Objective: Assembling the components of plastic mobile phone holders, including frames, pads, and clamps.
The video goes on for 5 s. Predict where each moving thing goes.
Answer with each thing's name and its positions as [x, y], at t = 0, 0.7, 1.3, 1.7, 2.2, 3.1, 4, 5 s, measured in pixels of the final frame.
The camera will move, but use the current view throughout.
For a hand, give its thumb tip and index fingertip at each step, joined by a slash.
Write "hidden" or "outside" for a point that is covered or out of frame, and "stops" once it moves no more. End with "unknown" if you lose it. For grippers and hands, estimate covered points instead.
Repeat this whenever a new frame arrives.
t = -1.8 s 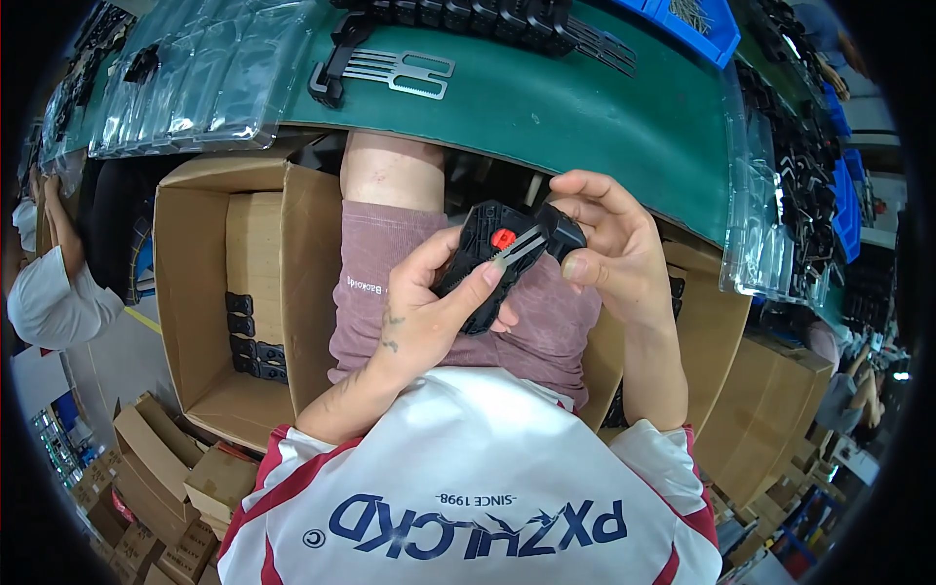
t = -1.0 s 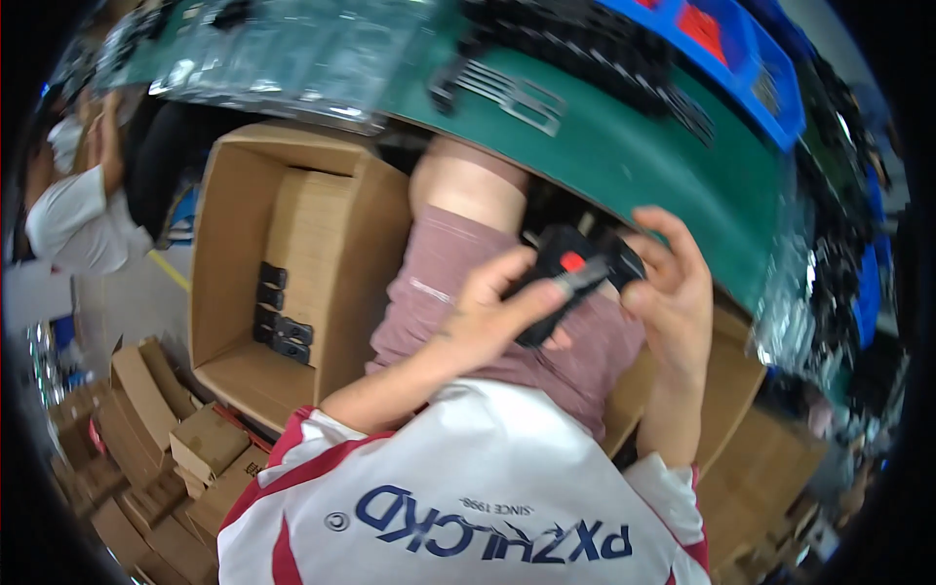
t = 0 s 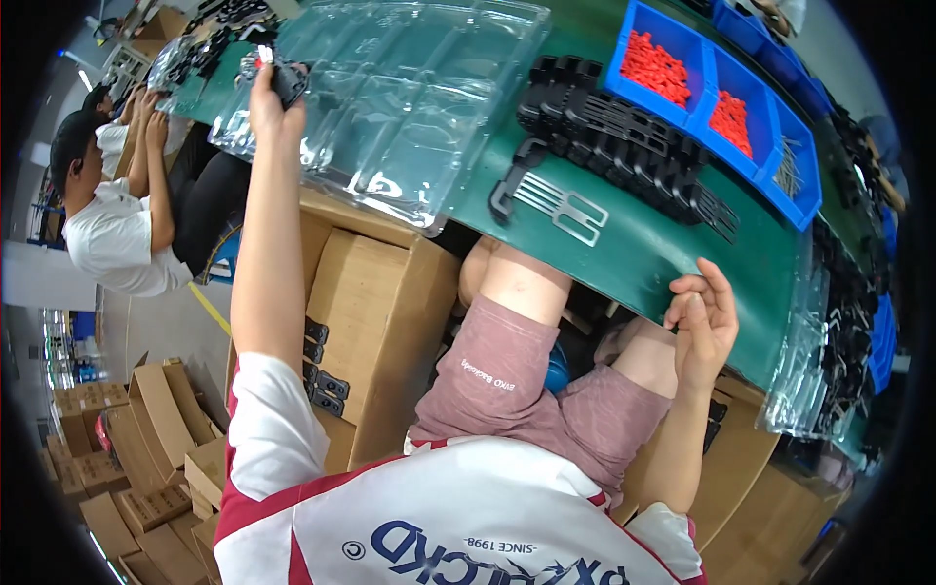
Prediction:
black holder base with red button: [284, 82] [599, 385] [598, 424] [587, 413] [497, 371] [571, 345] [599, 353] [610, 373]
black corner clamp with metal arm: [525, 254] [663, 384] [658, 424] [648, 418] [542, 319] [615, 278] [655, 287] [669, 311]
black corner clamp with metal arm: hidden [701, 302] [641, 382] [626, 373] [480, 303] [553, 267] [583, 272] [590, 289]
wide black clamp with slotted metal plate: [541, 195] [541, 195] [541, 195] [541, 195] [541, 195] [650, 360] [590, 380] [597, 406]
left hand: [272, 63]/[282, 59] [597, 412]/[608, 392] [593, 428]/[608, 417] [595, 419]/[593, 415] [493, 343]/[500, 363] [565, 318]/[576, 323] [584, 373]/[602, 345] [585, 394]/[577, 273]
right hand: [693, 296]/[700, 260] [702, 328]/[715, 288] [655, 385]/[653, 356] [637, 382]/[632, 352] [502, 226]/[507, 201] [644, 407]/[669, 400] [591, 437]/[610, 428] [609, 388]/[644, 293]

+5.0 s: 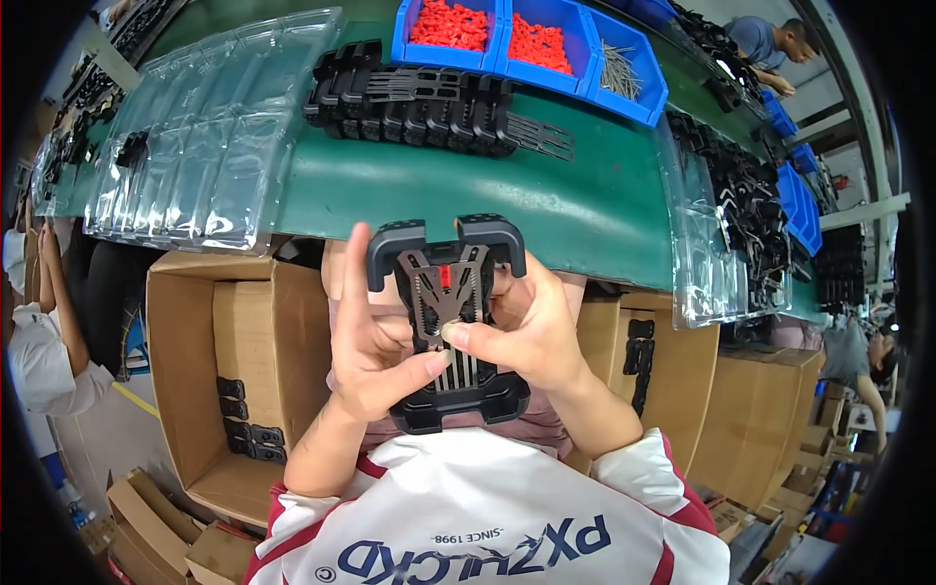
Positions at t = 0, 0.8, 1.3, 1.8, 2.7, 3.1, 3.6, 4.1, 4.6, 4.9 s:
black holder base with red button: [450, 325] [414, 310] [384, 326] [385, 325] [431, 299] [448, 312] [459, 323] [459, 327] stops
black corner clamp with metal arm: [491, 243] [456, 237] [415, 251] [414, 250] [464, 218] [483, 229] hidden hidden hidden hidden
black corner clamp with metal arm: [396, 250] [366, 249] [326, 269] [331, 264] [388, 225] [409, 237] [426, 245] [432, 254] [433, 254] [443, 257]
wide black clamp with slotted metal plate: [458, 363] [430, 354] [400, 363] [401, 364] [447, 342] [463, 353] [473, 375] [477, 380] stops
small red gear: hidden hidden hidden hidden [550, 181] [500, 285] [442, 329] [445, 335] stops
left hand: [434, 354]/[380, 239] [404, 339]/[323, 233] [370, 358]/[294, 252] [373, 361]/[303, 254] [410, 339]/[344, 231] [432, 350]/[368, 241] [441, 363]/[385, 247] [444, 373]/[392, 253] [445, 372]/[388, 255] [441, 375]/[387, 271]
right hand: [455, 340]/[460, 235] [418, 326]/[415, 247] [555, 57]/[546, 40] [531, 33]/[532, 34] [549, 188]/[539, 167] [509, 286]/[508, 259] [454, 339]/[449, 328] [451, 340]/[451, 326] [443, 341]/[452, 326] [439, 348]/[458, 326]

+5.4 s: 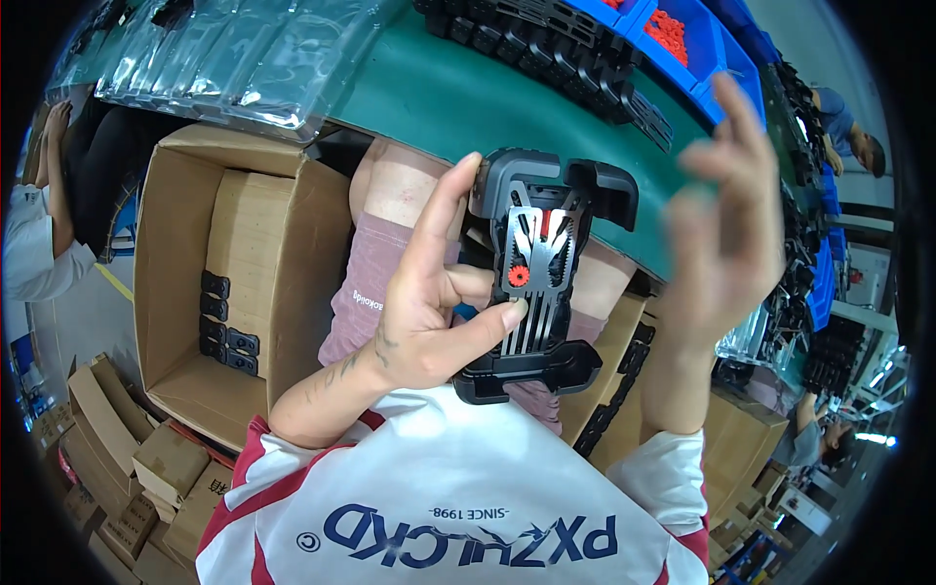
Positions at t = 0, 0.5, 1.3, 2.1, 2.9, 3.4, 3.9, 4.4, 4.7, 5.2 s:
black holder base with red button: [532, 275] [491, 276] [514, 255] [538, 282] [567, 319] [511, 276] [480, 265] [500, 244] [507, 239] [518, 252]
black corner clamp with metal arm: [603, 190] [559, 193] [579, 175] [607, 212] [633, 262] [566, 199] [525, 184] [558, 153] [562, 151] [578, 165]
black corner clamp with metal arm: [515, 175] [449, 187] [480, 155] [514, 185] [538, 243] [463, 180] [426, 173] [459, 145] [473, 138] [492, 162]
wide black clamp with slotted metal plate: [529, 322] [490, 322] [510, 302] [531, 331] [563, 354] [513, 319] [486, 308] [502, 290] [506, 289] [515, 298]
small red gear: [518, 275] [471, 280] [495, 255] [519, 282] [546, 321] [490, 278] [459, 265] [482, 243] [490, 240] [504, 254]
small red gear: hidden hidden [639, 245] [560, 289] [541, 283] [530, 280] [497, 267] [521, 242] [527, 239] [538, 247]
thin metal springs: hidden hidden hidden hidden hidden hidden [732, 82] [705, 173] [582, 291] [556, 310]
left hand: [502, 314]/[456, 173] [464, 313]/[402, 165] [486, 286]/[429, 146] [509, 309]/[457, 164] [514, 339]/[506, 196] [484, 307]/[408, 159] [457, 297]/[383, 157] [471, 273]/[405, 140] [482, 275]/[420, 139] [487, 287]/[434, 158]
right hand: [650, 182]/[669, 161] [658, 25]/[652, 17] [627, 256]/[642, 220] [558, 301]/[568, 278] [582, 319]/[598, 327] [745, 88]/[742, 82] [737, 78]/[731, 77] [730, 177]/[720, 153] [569, 287]/[595, 235] [526, 320]/[534, 297]

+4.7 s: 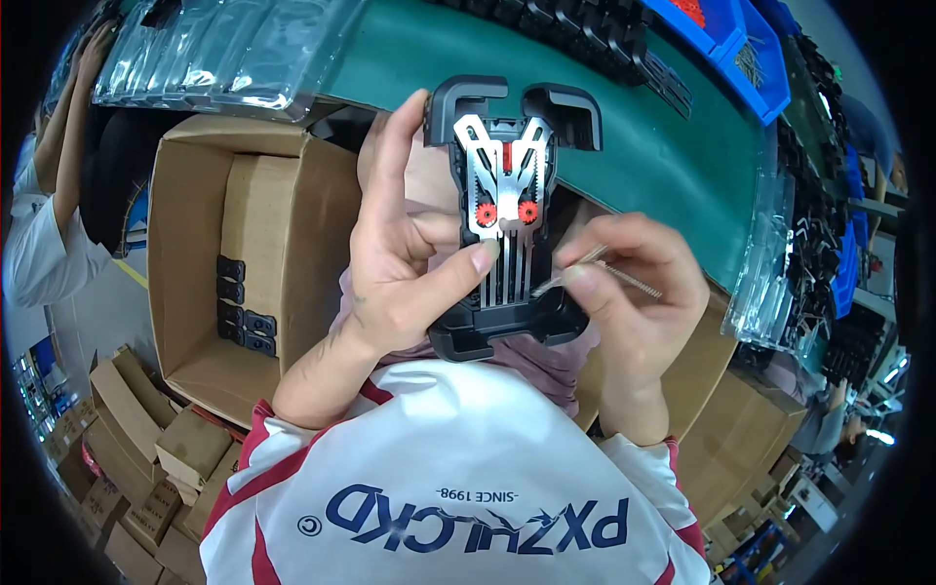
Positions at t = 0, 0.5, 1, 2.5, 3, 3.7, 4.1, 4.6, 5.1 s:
black holder base with red button: [506, 212] [519, 226] [520, 231] [506, 222] [497, 227] [548, 223] [606, 227] [577, 210] [525, 252]
black corner clamp with metal arm: [563, 113] [583, 128] [583, 133] [565, 118] [542, 123] [596, 133] [630, 137] [586, 114] [538, 178]
black corner clamp with metal arm: [462, 104] [486, 128] [484, 129] [461, 116] [447, 120] [551, 121] [568, 156] [500, 165] [456, 292]
wide black clamp with slotted metal plate: [506, 266] [516, 276] [518, 282] [507, 278] [502, 282] [540, 271] [614, 265] [599, 245] [563, 248]
small red gear: [487, 214] [503, 228] [503, 235] [486, 224] [481, 229] [539, 216] [596, 231] [564, 221] [523, 256]
small red gear: [528, 211] [541, 219] [543, 228] [528, 218] [518, 222] [558, 216] [618, 221] [591, 200] hidden
thin metal springs: [588, 269] [561, 290] [551, 290] [512, 272] [508, 277] [541, 269] [615, 262] [599, 245] [559, 246]
black plastic cover plate: hidden hidden hidden hidden hidden [642, 340] [633, 336] [674, 347] [640, 325]
left hand: [479, 251]/[406, 109] [487, 264]/[421, 128] [492, 267]/[413, 128] [474, 266]/[441, 162] [492, 264]/[428, 124] [538, 257]/[521, 151] [604, 260]/[595, 203] [569, 256]/[568, 218] [521, 276]/[518, 249]
right hand: [574, 265]/[603, 206] [529, 300]/[536, 275] [542, 299]/[541, 269] [533, 304]/[529, 273] [584, 301]/[602, 265] [628, 337]/[634, 343] [621, 342]/[629, 349] [680, 376]/[677, 324] [560, 311]/[695, 253]

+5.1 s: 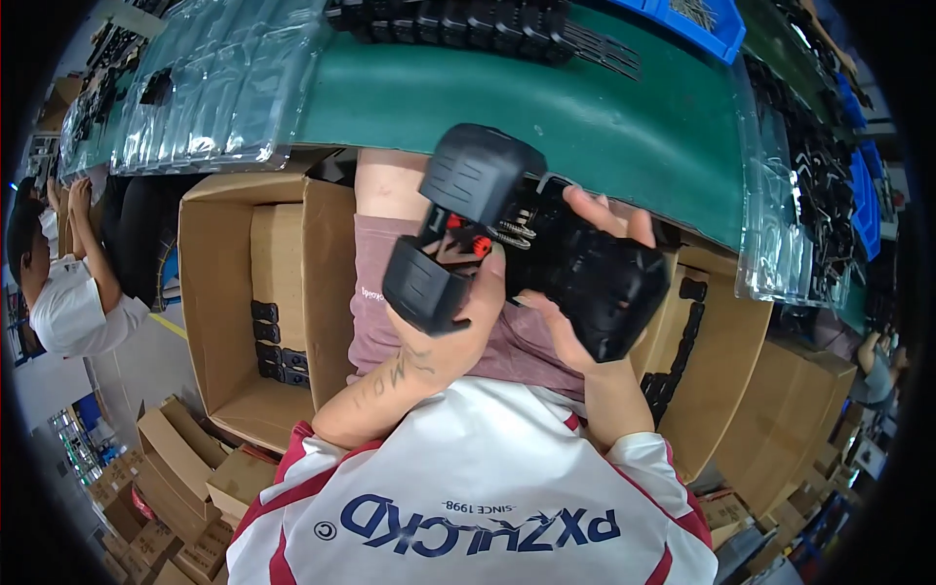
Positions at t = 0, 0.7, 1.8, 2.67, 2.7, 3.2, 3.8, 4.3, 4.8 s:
black holder base with red button: [483, 241] [483, 276] [518, 250] [434, 269] [429, 268] [345, 210] [408, 184] [794, 14] hidden
black corner clamp with metal arm: [480, 171] [522, 251] [568, 272] [392, 221] [386, 221] [252, 181] [333, 107] hidden hidden
black corner clamp with metal arm: [424, 288] [477, 353] [470, 271] [423, 168] [418, 168] [306, 124] [427, 70] hidden hidden
wide black clamp with slotted metal plate: [519, 231] hidden hidden [414, 370] [409, 369] [385, 324] [492, 244] [782, 50] hidden
black plastic cover plate: [603, 290] [536, 201] [518, 269] [415, 285] [410, 285] hidden hidden hidden hidden
left hand: [484, 265]/[474, 240] [494, 310]/[476, 247] [495, 273]/[487, 221] [478, 299]/[446, 168] [474, 297]/[442, 165] [385, 210]/[304, 104] [423, 258]/[432, 254] [454, 259]/[471, 204] [285, 252]/[286, 237]
right hand: [525, 291]/[639, 200] [495, 287]/[502, 226] [501, 265]/[522, 235] [458, 238]/[469, 148] [460, 245]/[471, 151] [401, 348]/[448, 203] [485, 256]/[499, 226] [811, 70]/[799, 58] outside

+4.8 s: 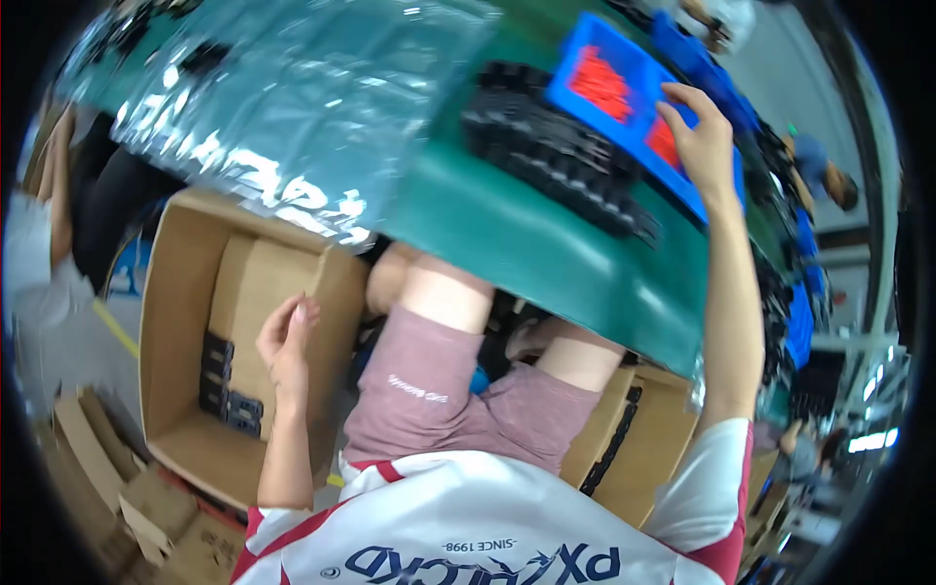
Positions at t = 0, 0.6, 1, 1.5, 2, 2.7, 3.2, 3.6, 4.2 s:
black holder base with round hole: hidden [320, 331] [322, 333] [318, 332] [516, 376] [535, 366] [524, 363] [538, 377] [532, 375]
red plastic button: hidden hidden hidden [598, 293] [537, 364] [549, 342] [537, 336] [555, 354] [550, 355]
black corner clamp with metal arm: hidden hidden hidden hidden hidden [740, 246] [774, 308] [607, 349] [585, 356]
left hand: [307, 312]/[308, 295] [277, 358]/[275, 351] [320, 336]/[317, 326] [291, 328]/[320, 304] [510, 398]/[526, 353] [537, 378]/[548, 340] [516, 375]/[524, 330] [521, 373]/[543, 348] [541, 382]/[538, 348]
right hand: [677, 114]/[677, 97] [648, 91]/[643, 78] [677, 82]/[675, 75] [600, 297]/[601, 269] [543, 368]/[552, 344] [745, 265]/[752, 244] [772, 311]/[777, 290] [633, 362]/[628, 318] [593, 380]/[601, 334]

